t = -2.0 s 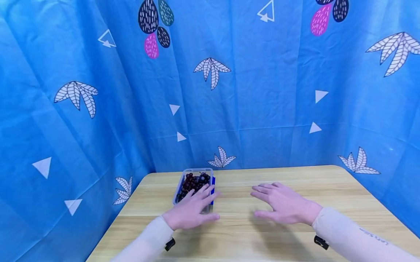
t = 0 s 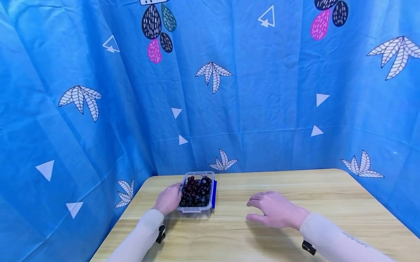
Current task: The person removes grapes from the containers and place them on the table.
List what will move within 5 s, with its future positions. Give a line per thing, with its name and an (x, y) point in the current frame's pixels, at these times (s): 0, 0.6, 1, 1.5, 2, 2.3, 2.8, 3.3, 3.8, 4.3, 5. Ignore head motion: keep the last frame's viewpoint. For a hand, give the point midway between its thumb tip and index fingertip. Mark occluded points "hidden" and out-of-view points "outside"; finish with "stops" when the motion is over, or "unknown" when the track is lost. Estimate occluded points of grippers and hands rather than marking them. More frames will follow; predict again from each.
clear plastic container with blue clip: (197, 194) (197, 194) (197, 194) (197, 194) (197, 193) (196, 193) (197, 193) (201, 196) (206, 199) (211, 201) (216, 202)
black grape bunch: (195, 199) (195, 199) (195, 199) (195, 199) (194, 199) (193, 199) (195, 198) (199, 202) (204, 205) (209, 208) (214, 209)
dark purple grape bunch: (205, 187) (205, 187) (205, 187) (205, 187) (204, 187) (203, 187) (205, 187) (208, 189) (214, 191) (219, 193) (223, 194)
left hand: (179, 188) (179, 188) (178, 188) (178, 188) (178, 187) (178, 187) (179, 188) (182, 189) (186, 192) (190, 194) (194, 196)
right hand: (245, 212) (232, 205) (220, 196) (210, 188) (206, 186) (207, 187) (208, 186) (211, 189) (216, 192) (221, 195) (226, 197)

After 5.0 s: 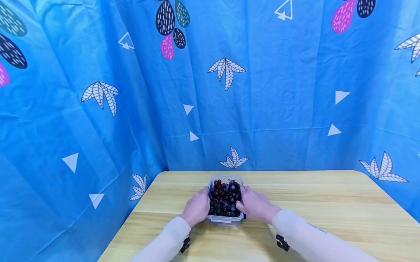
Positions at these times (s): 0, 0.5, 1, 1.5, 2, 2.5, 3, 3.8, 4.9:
clear plastic container with blue clip: (226, 199) (228, 201) (232, 203) (235, 204) stops
black grape bunch: (224, 207) (227, 208) (230, 210) (233, 211) stops
dark purple grape bunch: (233, 192) (236, 193) (238, 195) (242, 195) (244, 196) (243, 194) (242, 199) stops
left hand: (205, 192) (208, 194) (210, 195) (213, 197) (215, 196) (215, 198) (216, 193) stops
right hand: (236, 195) (239, 196) (242, 197) (245, 197) (247, 198) (247, 198) (247, 198) (240, 197) (224, 214)

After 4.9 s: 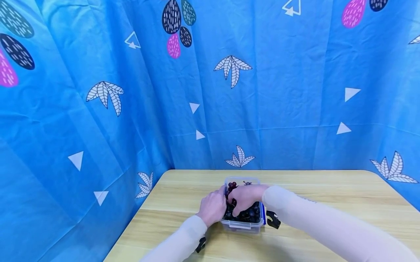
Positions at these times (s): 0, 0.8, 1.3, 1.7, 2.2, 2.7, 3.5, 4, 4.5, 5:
right hand: (230, 213) (230, 212) (228, 215) (227, 212) (224, 211) (223, 213) (226, 207) stops

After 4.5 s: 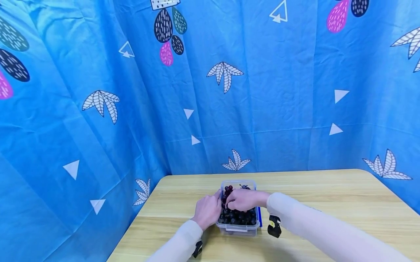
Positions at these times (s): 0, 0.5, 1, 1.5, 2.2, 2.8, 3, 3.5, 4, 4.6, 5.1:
black grape bunch: (236, 215) (236, 215) (236, 215) (234, 213) (235, 207) (237, 202) (239, 200) (242, 194) (252, 188) (272, 194) (277, 202)
right hand: (224, 209) (225, 210) (223, 220) (225, 218) (224, 208) (225, 198) (226, 195) (229, 184) (241, 177) (262, 182) (267, 191)

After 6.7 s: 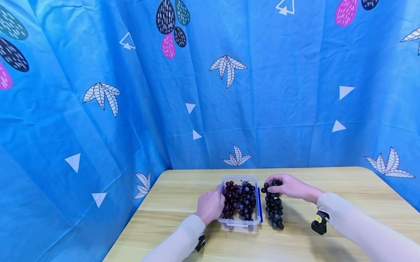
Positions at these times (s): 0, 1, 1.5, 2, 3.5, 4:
right hand: (264, 188) (264, 188) (265, 187) (267, 187) (254, 184) (244, 182)

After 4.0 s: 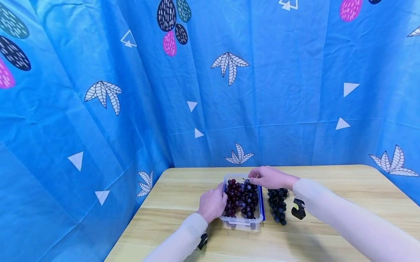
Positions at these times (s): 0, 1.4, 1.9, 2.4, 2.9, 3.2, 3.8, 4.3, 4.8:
right hand: (246, 181) (240, 188) (243, 185) (244, 185) (246, 182) (246, 181) (243, 180) stops

